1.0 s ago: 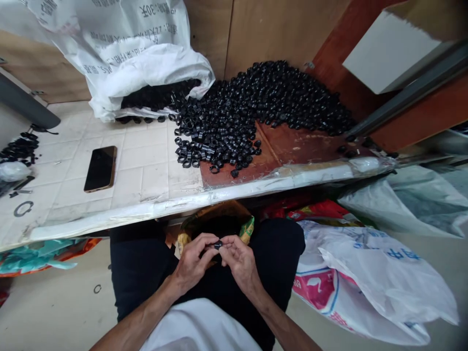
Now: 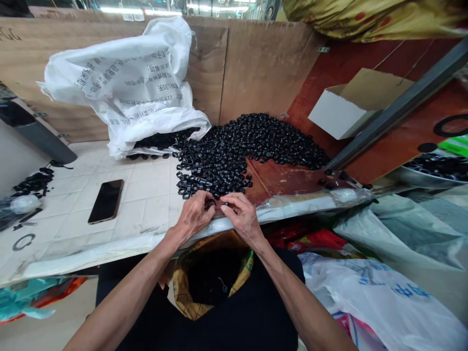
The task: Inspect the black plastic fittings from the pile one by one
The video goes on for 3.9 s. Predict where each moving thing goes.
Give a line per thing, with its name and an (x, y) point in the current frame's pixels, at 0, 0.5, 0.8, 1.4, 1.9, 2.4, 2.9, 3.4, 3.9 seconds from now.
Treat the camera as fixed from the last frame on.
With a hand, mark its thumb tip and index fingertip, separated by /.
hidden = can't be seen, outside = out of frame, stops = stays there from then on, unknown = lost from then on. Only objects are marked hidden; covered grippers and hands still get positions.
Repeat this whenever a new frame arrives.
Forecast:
black plastic ring fitting: (210, 204) (208, 221) (208, 229) (212, 237) (214, 239) (212, 244) (214, 262) hidden hidden
left hand: (211, 206)/(214, 200) (208, 228)/(204, 219) (209, 235)/(206, 229) (213, 243)/(210, 235) (212, 246)/(211, 238) (212, 251)/(210, 243) (210, 267)/(216, 261) (195, 200)/(195, 196) (195, 204)/(197, 204)
right hand: (224, 206)/(221, 201) (214, 224)/(210, 219) (213, 229)/(210, 229) (216, 236)/(219, 248) (220, 243)/(218, 244) (218, 243)/(217, 248) (215, 259)/(218, 266) (214, 200)/(214, 195) (211, 197)/(213, 194)

